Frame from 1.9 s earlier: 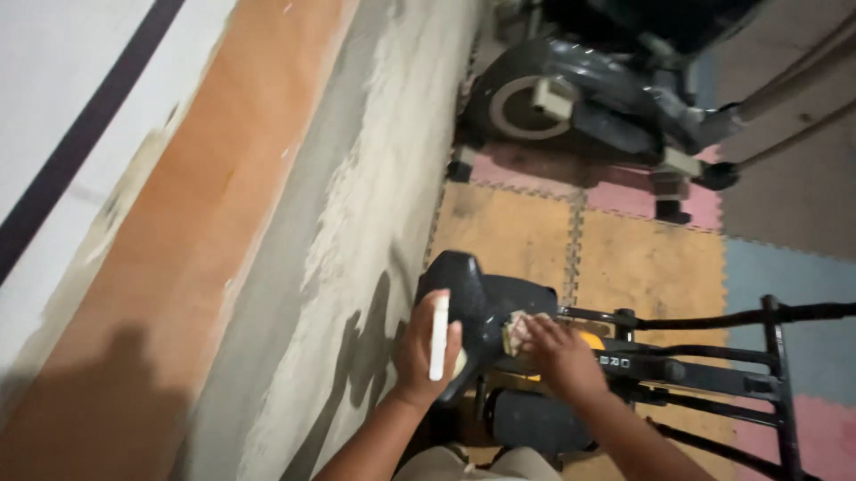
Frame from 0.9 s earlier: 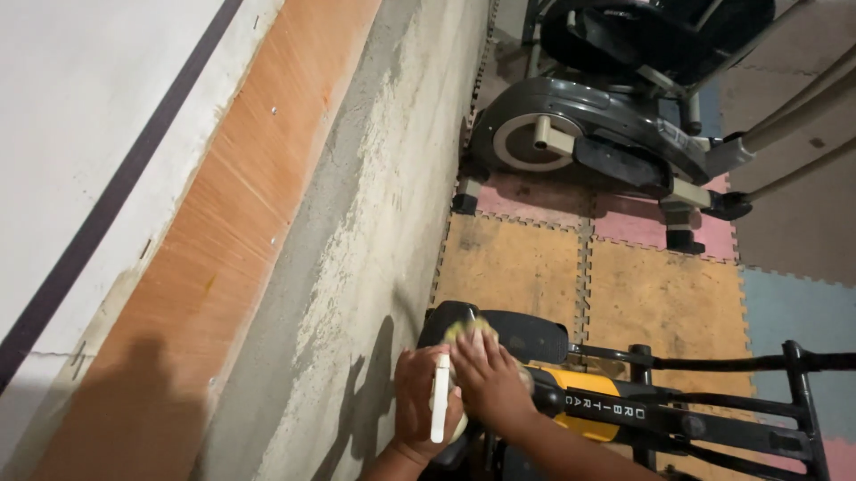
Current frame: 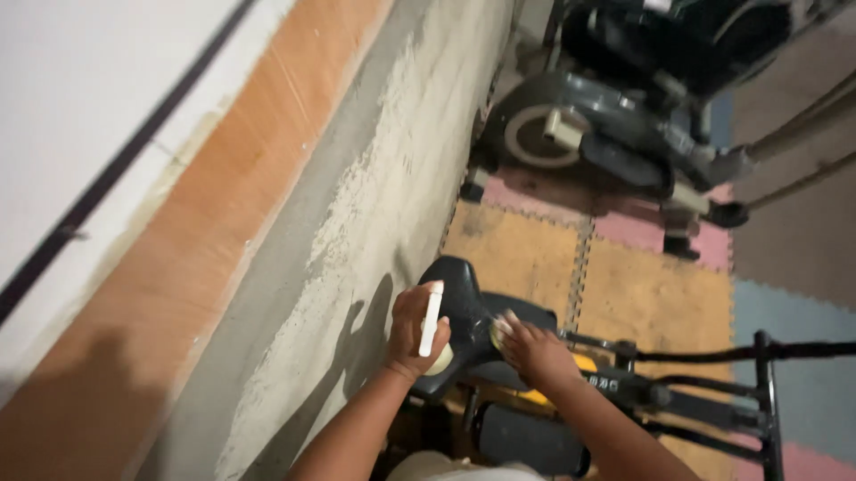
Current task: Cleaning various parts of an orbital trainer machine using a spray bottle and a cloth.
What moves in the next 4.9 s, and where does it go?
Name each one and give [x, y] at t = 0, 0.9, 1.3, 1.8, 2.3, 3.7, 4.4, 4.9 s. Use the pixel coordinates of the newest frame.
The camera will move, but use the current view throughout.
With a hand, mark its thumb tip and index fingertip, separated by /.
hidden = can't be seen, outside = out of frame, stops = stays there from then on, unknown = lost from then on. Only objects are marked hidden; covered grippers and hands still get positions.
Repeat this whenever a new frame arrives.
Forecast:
spray bottle with white trigger: [432, 334] [486, 373] [509, 368] [518, 380] [527, 406] [484, 423] [526, 409] [548, 425]
round checkered cleaning cloth: [506, 331] [512, 318] [508, 302] [425, 289] [426, 331] [396, 377] [454, 318] [463, 271]
left hand: [442, 320]/[439, 287] [493, 344]/[490, 311] [541, 370]/[498, 313] [453, 331]/[435, 291] [459, 358]/[449, 323] [381, 365]/[405, 357] [491, 347]/[493, 315] [484, 280]/[462, 248]
right hand: [515, 362]/[497, 330] [538, 346]/[543, 317] [481, 405]/[481, 355] [498, 384]/[505, 371] [511, 417]/[522, 382] [491, 441]/[474, 398] [522, 424]/[512, 372] [537, 442]/[541, 388]

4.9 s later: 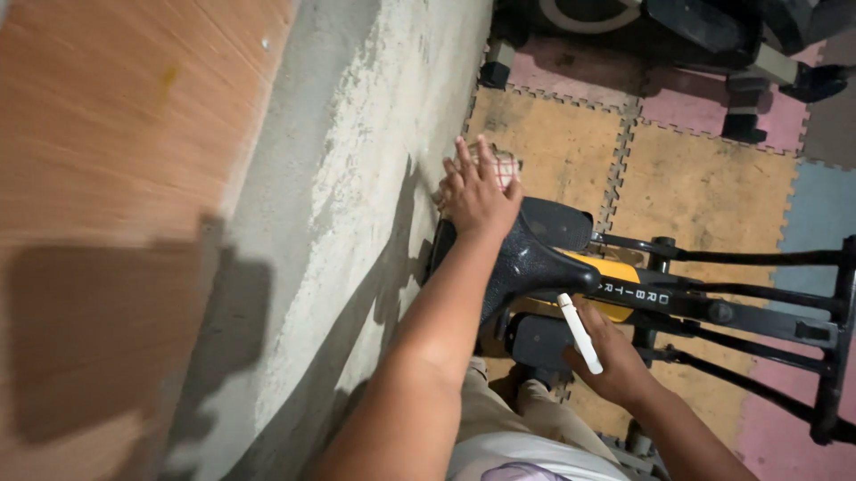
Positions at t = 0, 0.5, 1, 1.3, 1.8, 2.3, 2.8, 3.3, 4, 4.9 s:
spray bottle with white trigger: [580, 338] [592, 334] [561, 324] [536, 334] [571, 338] [558, 330] [533, 325] [572, 321] [590, 332] [596, 317]
round checkered cleaning cloth: [490, 172] [502, 223] [466, 270] [460, 244] [507, 166] [453, 196] [434, 277] [484, 285] [531, 273] [574, 263]
left hand: [515, 183]/[488, 144] [538, 256]/[537, 220] [487, 311]/[503, 280] [497, 275]/[490, 238] [531, 183]/[516, 139] [463, 197]/[446, 187] [442, 267]/[425, 273] [496, 278]/[468, 255] [522, 279]/[522, 226] [569, 272]/[579, 241]
right hand: [568, 354]/[575, 301] [577, 351]/[585, 293] [556, 338]/[543, 285] [530, 348]/[513, 294] [562, 351]/[555, 294] [550, 344]/[540, 291] [529, 341]/[511, 291] [564, 337]/[561, 284] [576, 344]/[589, 293] [576, 325]/[598, 276]

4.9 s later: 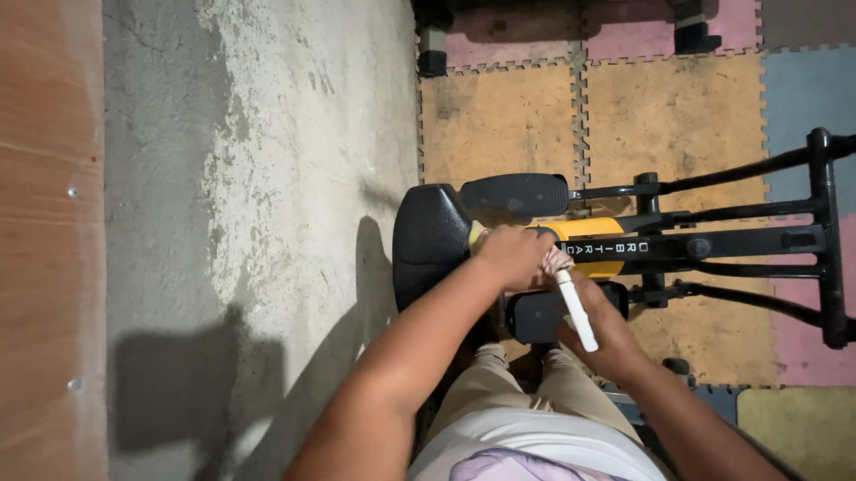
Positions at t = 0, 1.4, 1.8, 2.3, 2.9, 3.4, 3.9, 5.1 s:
spray bottle with white trigger: [576, 315] [521, 306] [544, 314] [557, 316] [563, 319] [487, 313] [506, 296] [547, 314]
round checkered cleaning cloth: [546, 259] [433, 245] [445, 199] [439, 193] [499, 234] [429, 259] [434, 198] [459, 248]
left hand: [543, 270]/[545, 235] [455, 273]/[443, 244] [475, 220]/[466, 187] [476, 219]/[467, 197] [504, 280]/[524, 247] [439, 321]/[437, 278] [458, 241]/[443, 199] [466, 301]/[490, 275]
right hand: [561, 327]/[566, 274] [521, 322]/[510, 275] [536, 332]/[534, 277] [548, 333]/[550, 279] [561, 338]/[553, 285] [480, 326]/[456, 280] [497, 307]/[484, 259] [539, 326]/[518, 276]

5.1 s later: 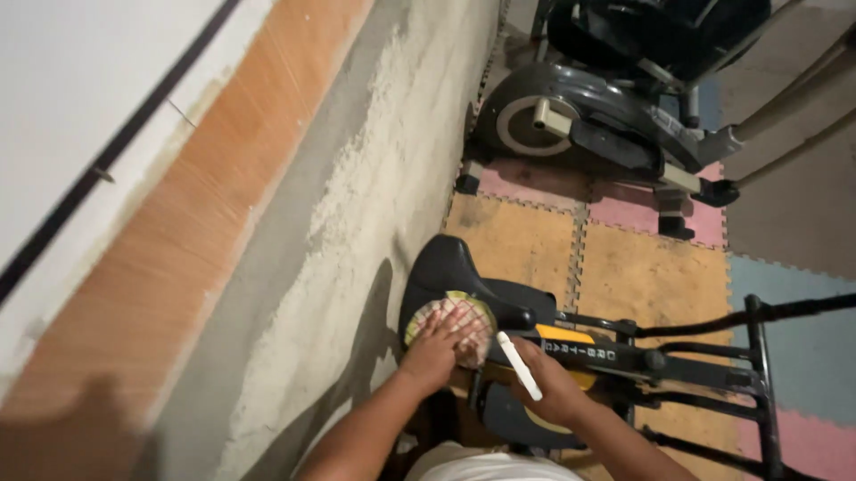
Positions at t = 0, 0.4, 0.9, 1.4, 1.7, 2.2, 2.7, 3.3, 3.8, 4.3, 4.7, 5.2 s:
spray bottle with white trigger: [523, 374] [550, 376] [626, 380] [596, 356] [585, 355] [598, 404] [648, 427] [687, 424] [637, 393] [629, 386] [643, 391] [689, 402]
round checkered cleaning cloth: [452, 327] [483, 311] [535, 291] [541, 287] [542, 301] [582, 368] [630, 391] [630, 391] [680, 427] [628, 399] [607, 397] outside
left hand: [455, 354]/[481, 336] [496, 323]/[491, 315] [564, 301]/[557, 301] [567, 268]/[569, 268] [568, 273]/[570, 281] [633, 337]/[636, 350] [616, 415]/[652, 385] [657, 446]/[695, 403] [635, 408]/[641, 385] [630, 403]/[634, 386] [649, 404]/[645, 383] [685, 414]/[715, 392]
right hand: [515, 385]/[506, 336] [543, 392]/[534, 340] [611, 383]/[609, 335] [578, 355]/[589, 317] [572, 356]/[596, 317] [573, 390]/[614, 363] [637, 406]/[672, 399] [670, 412]/[715, 388] [751, 424]/[773, 415] [675, 403]/[673, 366] [646, 398]/[650, 363] [773, 476]/[794, 454]

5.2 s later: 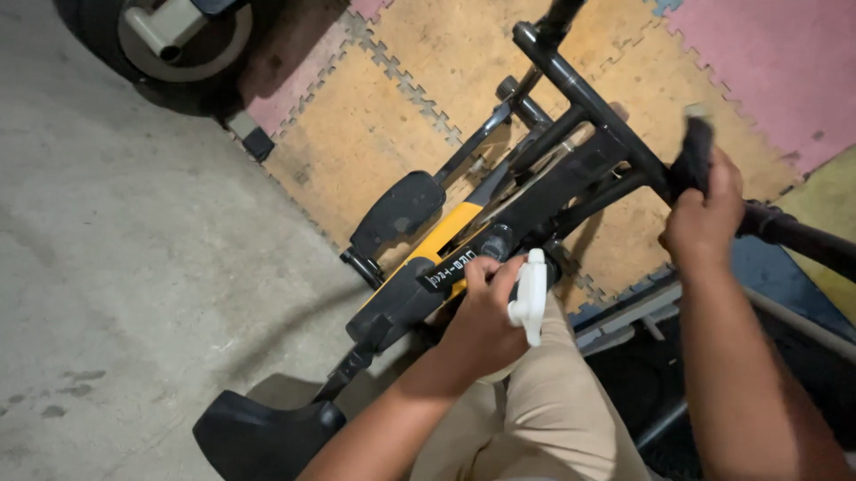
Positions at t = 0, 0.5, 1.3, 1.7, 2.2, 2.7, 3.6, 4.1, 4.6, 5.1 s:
spray bottle with white trigger: [522, 313] [534, 303] [491, 308] [501, 305] [516, 309] [494, 318] [459, 315] [450, 304] [454, 296] [461, 294]
round checkered cleaning cloth: [693, 156] [674, 167] [584, 134] [583, 130] [660, 203] [604, 138] [559, 155] [586, 104] [561, 112] [589, 92]
left hand: [533, 321]/[534, 269] [552, 304]/[545, 269] [508, 313]/[496, 257] [512, 307]/[515, 257] [525, 317]/[526, 264] [508, 322]/[503, 273] [475, 313]/[454, 257] [468, 305]/[439, 249] [470, 301]/[441, 242] [478, 296]/[450, 234]
right hand: [696, 197]/[698, 146] [676, 192]/[681, 160] [551, 161]/[558, 115] [534, 111]/[554, 63] [625, 208]/[645, 168] [560, 167]/[564, 126] [530, 192]/[504, 186] [536, 155]/[499, 157] [489, 176]/[498, 173] [538, 123]/[532, 87]

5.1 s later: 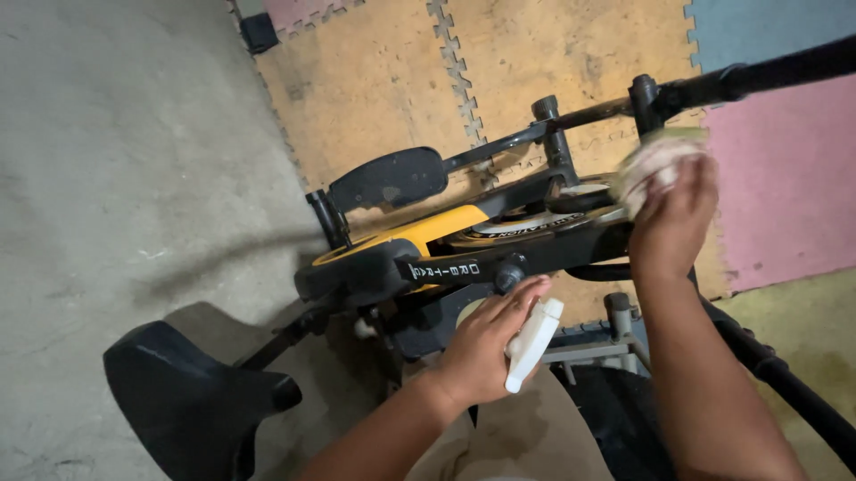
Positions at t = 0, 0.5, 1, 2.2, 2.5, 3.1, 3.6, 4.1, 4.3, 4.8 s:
spray bottle with white trigger: [526, 346] [548, 355] [572, 374] [575, 413] [553, 422] [510, 434] [523, 416] [552, 438] [555, 458] [454, 421]
round checkered cleaning cloth: [658, 170] [652, 167] outside [670, 248] [667, 292] [611, 292] [556, 296] [706, 285] [678, 295] [623, 272]
left hand: [539, 353]/[544, 280] [566, 359]/[571, 280] [604, 367]/[610, 275] [585, 419]/[613, 344] [554, 428]/[584, 365] [516, 437]/[538, 378] [524, 428]/[550, 361] [554, 437]/[584, 385] [556, 459]/[591, 404] [463, 436]/[469, 362]
right hand: [647, 193]/[662, 155] [644, 172]/[665, 169] outside [667, 290]/[695, 241] [663, 330]/[668, 281] [591, 311]/[572, 287] [543, 306]/[546, 295] [665, 317]/[714, 276] [651, 338]/[683, 293] [624, 316]/[634, 270]

